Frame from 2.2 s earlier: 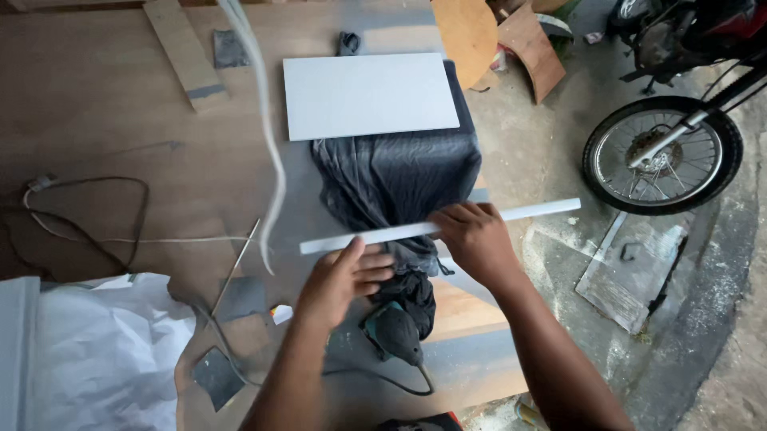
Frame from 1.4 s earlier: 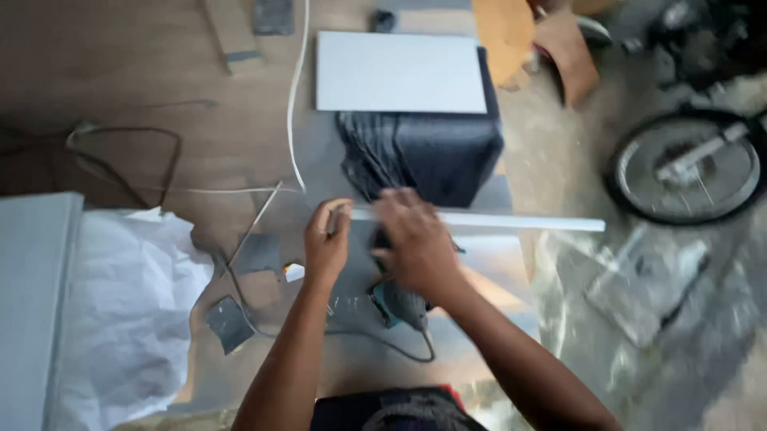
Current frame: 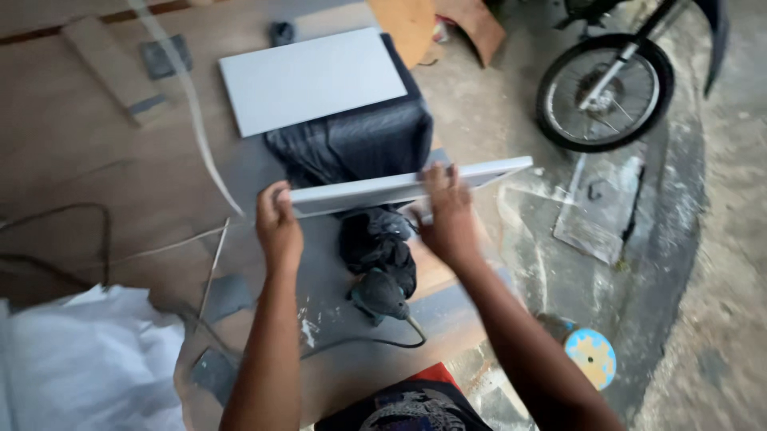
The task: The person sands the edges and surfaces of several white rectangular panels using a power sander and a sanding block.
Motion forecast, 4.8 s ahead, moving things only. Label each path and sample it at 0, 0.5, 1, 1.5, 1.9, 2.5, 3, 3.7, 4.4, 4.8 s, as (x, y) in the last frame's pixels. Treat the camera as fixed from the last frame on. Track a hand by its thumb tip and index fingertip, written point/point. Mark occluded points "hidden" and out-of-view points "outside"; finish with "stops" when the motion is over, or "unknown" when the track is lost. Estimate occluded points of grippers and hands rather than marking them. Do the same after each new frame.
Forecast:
white rectangular panel with gray-centered back: (401, 189) (394, 183) (389, 181) (396, 182) (398, 182) (392, 186) (393, 186) (391, 189) (386, 191) (392, 187)
teal corded power sander: (379, 296) (379, 296) (379, 296) (379, 296) (379, 296) (379, 296) (381, 297) (395, 233) (320, 183) (287, 184)
left hand: (278, 190)/(280, 180) (280, 175)/(279, 167) (278, 174)/(279, 165) (280, 174)/(281, 166) (283, 175)/(284, 168) (282, 175)/(284, 169) (296, 195)/(283, 170) (292, 195)/(273, 182) (293, 198)/(279, 191) (282, 197)/(277, 191)
right hand: (413, 212)/(425, 170) (311, 224)/(308, 177) (390, 193)/(397, 160) (356, 202)/(357, 157) (369, 206)/(364, 174) (414, 168)/(415, 174) (377, 309)/(386, 278) (387, 260)/(395, 209) (302, 195)/(277, 152) (272, 197)/(239, 152)

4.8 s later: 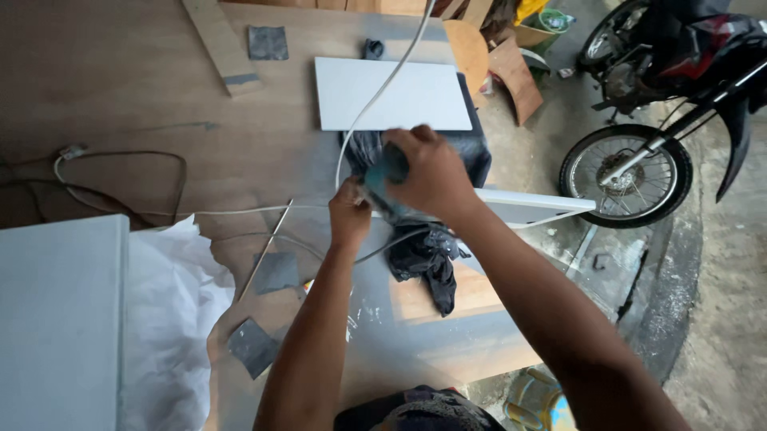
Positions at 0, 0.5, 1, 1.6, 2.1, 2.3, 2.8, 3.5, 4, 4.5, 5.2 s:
teal corded power sander: (386, 177) (386, 181) (430, 178) (383, 167) (431, 180) (477, 184) (497, 175) (501, 168) (546, 177) (552, 177) (566, 188)
left hand: (371, 189)/(369, 182) (372, 193)/(368, 185) (376, 194)/(370, 180) (364, 196)/(363, 184) (379, 190)/(368, 170) (382, 193)/(375, 176) (385, 188)/(377, 174) (384, 188)/(375, 174) (382, 187)/(373, 173) (427, 198)/(436, 164) (483, 209)/(471, 197)
right hand: (393, 183)/(383, 137) (395, 188)/(385, 144) (435, 177)/(433, 138) (394, 174)/(388, 130) (436, 187)/(437, 140) (485, 188)/(489, 143) (505, 173)/(512, 135) (505, 166)/(517, 127) (550, 169)/(565, 136) (553, 167)/(570, 136) (581, 186)/(595, 152)

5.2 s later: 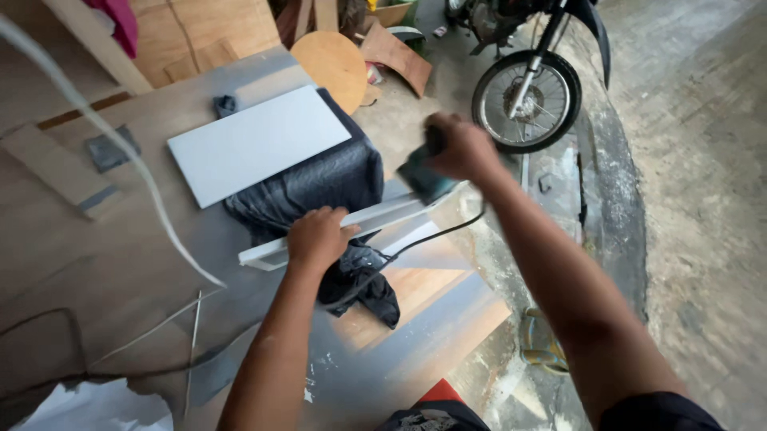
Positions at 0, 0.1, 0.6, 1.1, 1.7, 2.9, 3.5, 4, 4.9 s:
teal corded power sander: (428, 166) (413, 184) (431, 173) (445, 167) (450, 174) (297, 205) (349, 186) (449, 154) (464, 160)
left hand: (355, 226)/(342, 219) (352, 229)/(340, 222) (353, 225)/(341, 218) (351, 227)/(341, 218) (353, 223)/(341, 214) (264, 243)/(243, 233) (265, 247)/(252, 235) (264, 246)/(250, 240) (266, 251)/(253, 243)
right hand: (428, 165)/(426, 128) (413, 189)/(405, 147) (435, 175)/(429, 136) (447, 166)/(446, 129) (450, 176)/(449, 139) (291, 200)/(277, 168) (343, 184)/(334, 148) (446, 145)/(450, 113) (462, 157)/(471, 123)

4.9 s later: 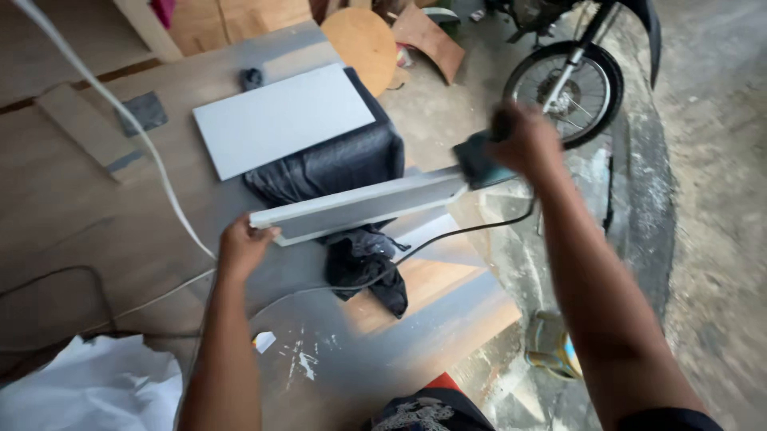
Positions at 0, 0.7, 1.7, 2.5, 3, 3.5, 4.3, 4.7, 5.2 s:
white rectangular panel with gray-centered back: (369, 207) (358, 208) (330, 192) (339, 199) (339, 202) (340, 218) (335, 224) (331, 236) (332, 242)
teal corded power sander: (485, 153) (524, 231) (568, 244) (461, 239) (455, 265) (436, 249) (446, 217) (454, 200) (460, 211)
left hand: (276, 228)/(264, 220) (420, 189)/(423, 172) (269, 197)/(277, 187) (317, 223)/(317, 220) (317, 225)/(317, 224) (322, 237)/(320, 233) (319, 246)/(318, 242) (318, 252)/(321, 249) (319, 258)/(323, 255)
right hand: (484, 150)/(498, 114) (535, 222)/(558, 206) (599, 243)/(612, 211) (475, 243)/(502, 205) (463, 274)/(489, 235) (447, 257)/(470, 221) (458, 220)/(480, 182) (464, 197)/(489, 162) (472, 211)/(494, 176)

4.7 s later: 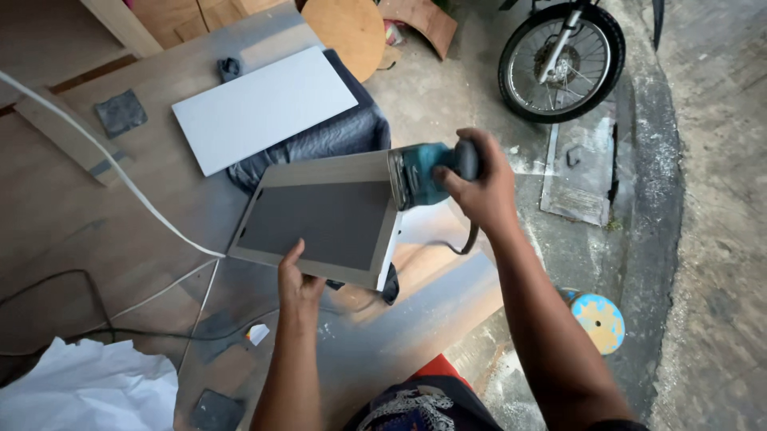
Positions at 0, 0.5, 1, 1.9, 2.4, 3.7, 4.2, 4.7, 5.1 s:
white rectangular panel with gray-centered back: (315, 220) (317, 226) (319, 222) (317, 223) (317, 214) (308, 206) (256, 148) (338, 175) (344, 220)
teal corded power sander: (429, 174) (438, 185) (429, 234) (442, 159) (439, 204) (470, 182) (465, 247) (493, 222) (526, 227)
left hand: (301, 237)/(306, 234) (303, 243)/(309, 240) (304, 239)/(313, 239) (305, 240)/(308, 237) (299, 232)/(306, 229) (293, 245)/(295, 240) (299, 203)/(292, 202) (293, 222)/(302, 196) (309, 247)/(335, 227)
right hand: (439, 170)/(462, 131) (450, 184)/(471, 146) (440, 242)/(460, 205) (454, 151)/(475, 121) (455, 208)/(478, 176) (477, 178)/(503, 157) (476, 240)/(498, 218) (511, 217)/(533, 190) (546, 220)/(563, 194)

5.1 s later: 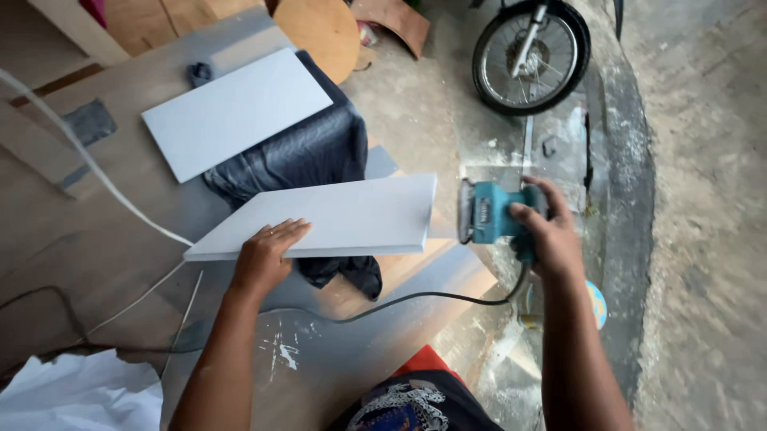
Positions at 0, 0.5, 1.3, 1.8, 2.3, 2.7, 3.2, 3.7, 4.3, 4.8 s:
white rectangular panel with gray-centered back: (321, 219) (331, 220) (326, 217) (327, 220) (324, 220) (324, 214) (325, 218) (322, 200) (319, 210) (321, 208)
teal corded power sander: (496, 213) (461, 210) (457, 208) (461, 178) (460, 181) (459, 170) (454, 157) (463, 182) (448, 159) (463, 144)
left hand: (287, 248)/(312, 226) (293, 249)/(316, 228) (291, 253)/(312, 229) (285, 257)/(317, 231) (285, 262)/(316, 231) (283, 257)/(312, 226) (282, 255)/(311, 230) (277, 241)/(298, 212) (280, 248)/(300, 221) (278, 248)/(301, 219)
right hand: (514, 205)/(529, 179) (474, 203)/(486, 177) (470, 202)/(482, 175) (472, 167)/(476, 150) (472, 171)/(474, 158) (470, 159)/(473, 143) (470, 148)/(472, 128) (481, 179)/(485, 153) (466, 160)/(468, 125) (484, 143)/(486, 106)

